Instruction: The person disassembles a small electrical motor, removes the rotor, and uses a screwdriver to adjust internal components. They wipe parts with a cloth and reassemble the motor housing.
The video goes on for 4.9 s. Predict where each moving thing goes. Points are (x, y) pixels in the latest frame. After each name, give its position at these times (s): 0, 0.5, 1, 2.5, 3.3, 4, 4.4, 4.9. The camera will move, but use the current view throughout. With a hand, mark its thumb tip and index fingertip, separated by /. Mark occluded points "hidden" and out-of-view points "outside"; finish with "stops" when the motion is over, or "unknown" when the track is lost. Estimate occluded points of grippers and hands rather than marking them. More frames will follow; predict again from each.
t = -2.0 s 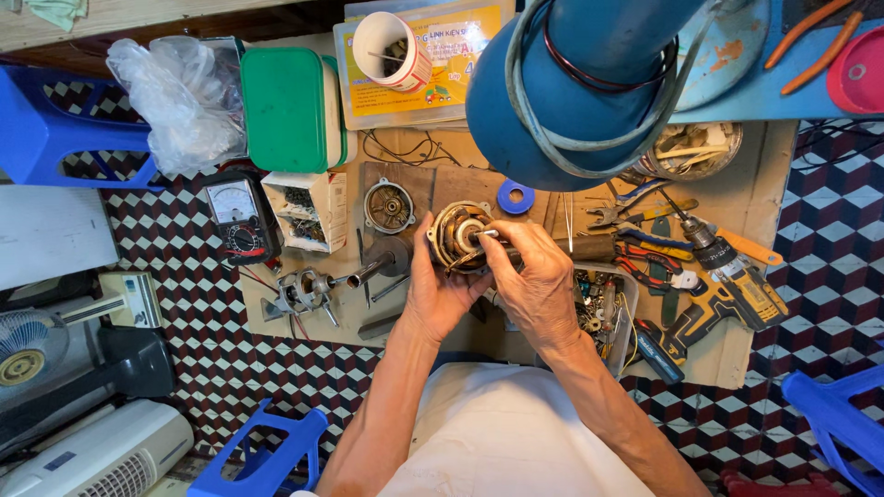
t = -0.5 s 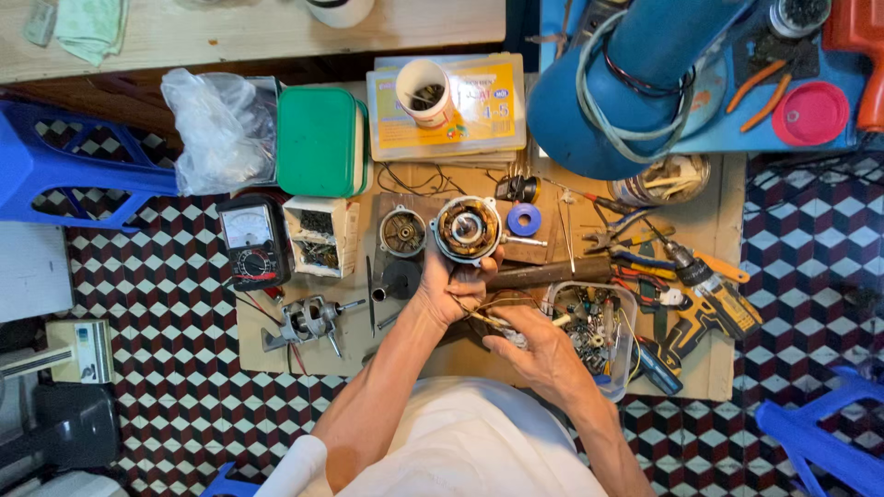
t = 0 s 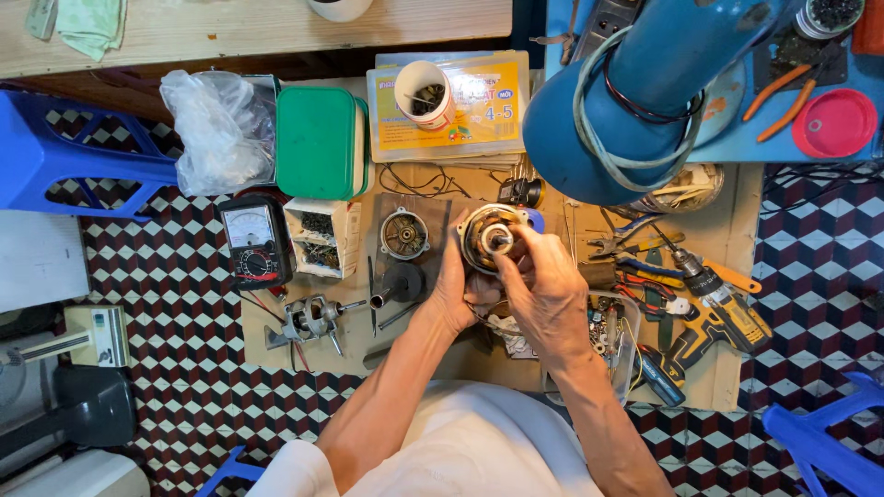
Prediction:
electric motor with shaft and wires: (492, 237) (497, 253) (506, 266) (505, 271) (494, 255) (461, 304) (455, 325) (446, 351)
left hand: (458, 209)/(508, 233) (465, 222)/(495, 248) (472, 227)/(506, 255) (476, 243)/(517, 270) (465, 228)/(516, 242) (438, 279)/(472, 297) (439, 299)/(467, 307) (434, 333)/(458, 337)
right hand: (502, 260)/(513, 232) (516, 260)/(526, 266) (522, 264)/(538, 288) (534, 279)/(538, 265) (510, 272)/(521, 246) (560, 307)/(565, 298) (523, 289)/(532, 272) (470, 243)/(474, 236)

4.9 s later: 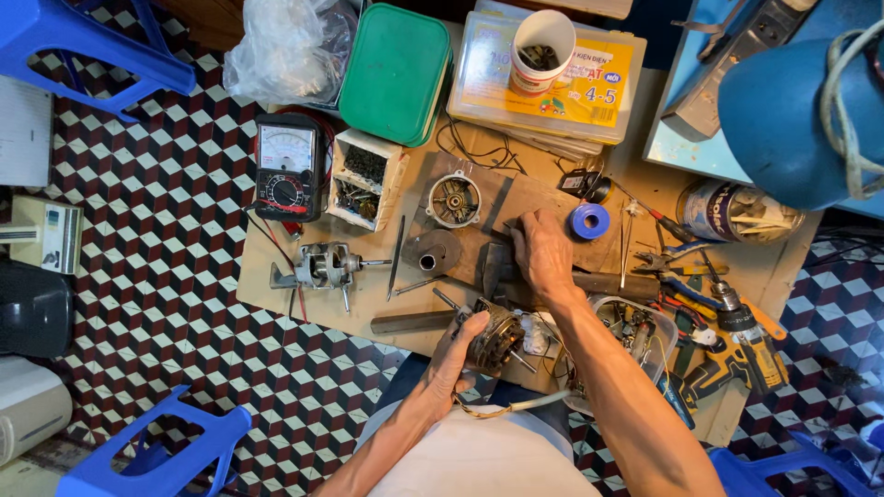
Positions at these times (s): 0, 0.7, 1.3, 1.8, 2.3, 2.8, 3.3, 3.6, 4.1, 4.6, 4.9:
electric motor with shaft and wires: (493, 338) (496, 345) (522, 259) (543, 235) (538, 214) (548, 204) (546, 197) (544, 214) stops
left hand: (482, 316)/(491, 326) (487, 323)/(490, 321) (520, 244)/(514, 252) (544, 207)/(521, 214) (542, 171)/(522, 186) (533, 178)/(519, 188) (522, 201)/(503, 201) (507, 252)/(513, 241) (462, 270)/(476, 265) (458, 328)/(457, 316) (462, 321)/(460, 305)
right hand: (514, 232)/(521, 226) (528, 259)/(536, 257) (623, 370)/(623, 355) (619, 408)/(619, 395) (608, 391)/(611, 375) (598, 375)/(600, 359) (589, 377)/(593, 359) (587, 376)/(592, 357) (642, 390)/(655, 358) (647, 407)/(656, 374) (645, 413)/(655, 378)

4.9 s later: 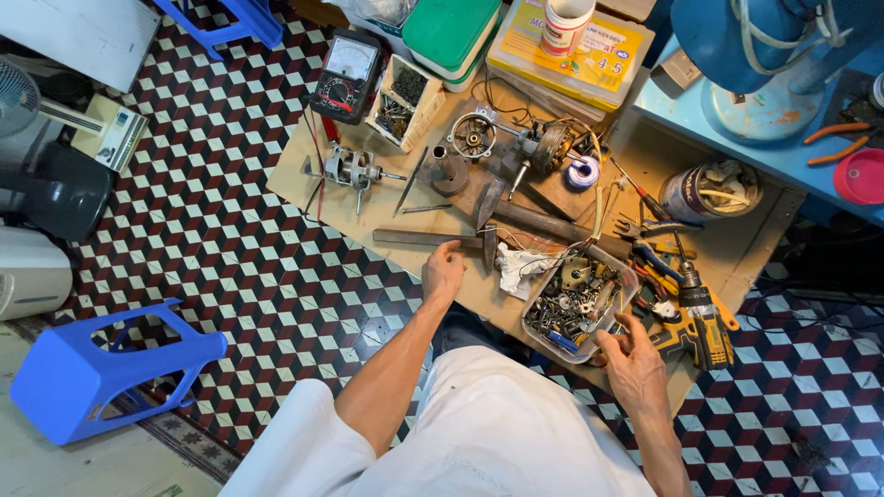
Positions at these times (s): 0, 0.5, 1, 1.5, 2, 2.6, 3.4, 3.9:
round metal motor end cap: (472, 135) (472, 135) (475, 129) (472, 121) (540, 177) (571, 187) (575, 194) (568, 196)
left hand: (456, 255)/(458, 245) (493, 195)/(471, 172) (491, 166)/(465, 115) (474, 160)/(470, 97) (542, 213)/(550, 117) (561, 225)/(565, 151) (554, 226)/(573, 193) (550, 228)/(561, 200)
right hand: (599, 333)/(615, 315) (567, 316)/(583, 302) (545, 318)/(558, 314) (526, 280)/(536, 276) (585, 193)/(545, 172) (613, 198)/(569, 176) (610, 199)/(573, 185) (608, 203)/(572, 188)

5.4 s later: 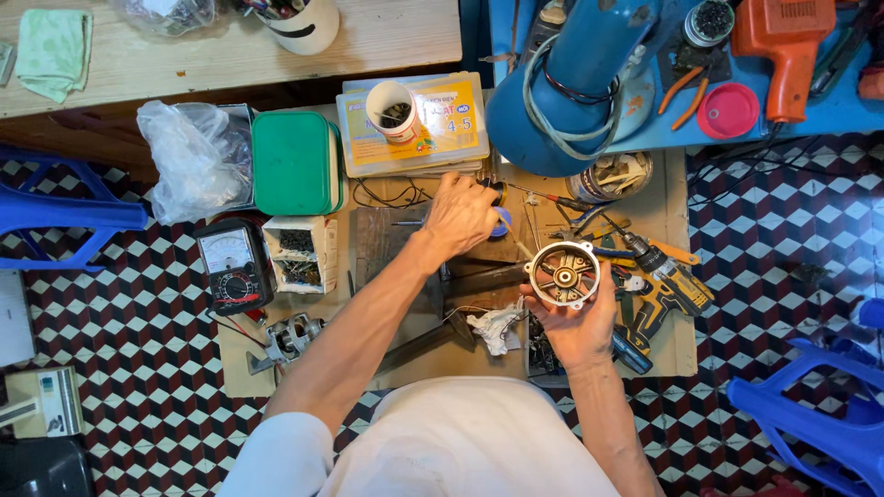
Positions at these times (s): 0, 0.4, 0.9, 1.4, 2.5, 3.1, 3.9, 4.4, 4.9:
electric motor with shaft and wires: (463, 221) (452, 225) (449, 226) (444, 228) (450, 226) (450, 228) (446, 228) (445, 231) (432, 239)
round metal motor end cap: (565, 273) (544, 257) (511, 258) (501, 270) (543, 232) stops
left hand: (496, 206)/(493, 192) (449, 229)/(438, 196) (442, 215)/(413, 228) (426, 208)/(430, 227) (442, 194)/(452, 223) (441, 197)/(451, 227) (434, 200)/(420, 225) (427, 208)/(400, 232) (400, 265)/(392, 255)
right hand: (609, 264)/(559, 255) (583, 243)/(537, 242) (544, 241)/(510, 246) (533, 250)/(497, 259) (714, 163)/(715, 160) (725, 118)/(736, 113) (731, 124)/(742, 118) (737, 132)/(747, 125) (690, 172)/(688, 169)

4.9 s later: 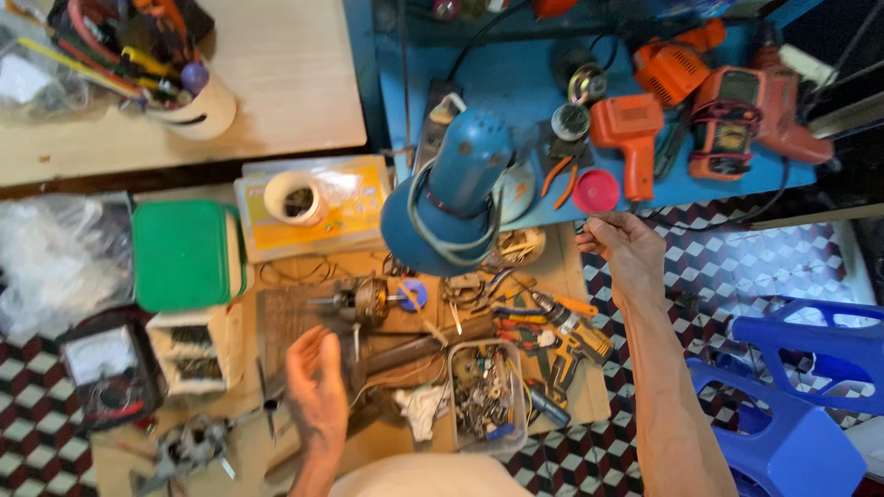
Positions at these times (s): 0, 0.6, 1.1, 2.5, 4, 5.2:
crumpled white cloth: (421, 410) (421, 410) (431, 404) (450, 357) (444, 336) (451, 336)
small washer: hidden (413, 345) (377, 365) hidden hidden hidden
left hand: (331, 336)/(321, 325) (397, 343)/(417, 337) (371, 373)/(377, 363) (423, 348)/(433, 343) (435, 349)/(431, 340) (441, 346)/(439, 339)
right hand: (597, 219)/(594, 216) (420, 338)/(423, 324) (434, 422)/(437, 419) (458, 352)/(450, 335) (442, 352)/(453, 333) (451, 352)/(465, 335)

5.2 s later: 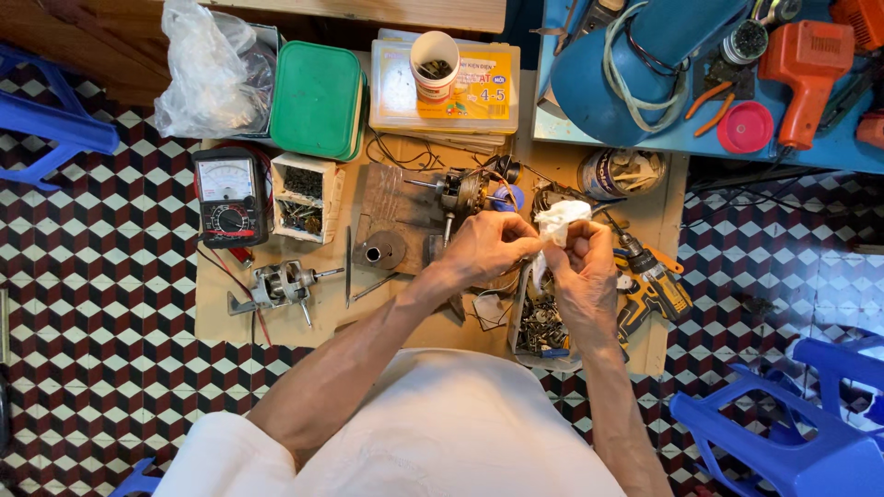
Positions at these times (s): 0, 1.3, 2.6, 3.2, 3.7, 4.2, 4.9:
crumpled white cloth: (558, 226) (568, 228) (538, 317) (524, 350) stops
left hand: (532, 244)/(526, 242) (540, 243)/(540, 245) (489, 259)/(489, 266) (500, 262)/(498, 268) (451, 206)/(434, 214) (469, 172)/(424, 191) (465, 175)/(441, 194)
right hand: (549, 246)/(565, 235) (558, 236)/(571, 229) (520, 332)/(523, 330) (509, 270)/(513, 252) (503, 217)/(500, 213) (503, 201)/(500, 200) (497, 198)/(492, 203)

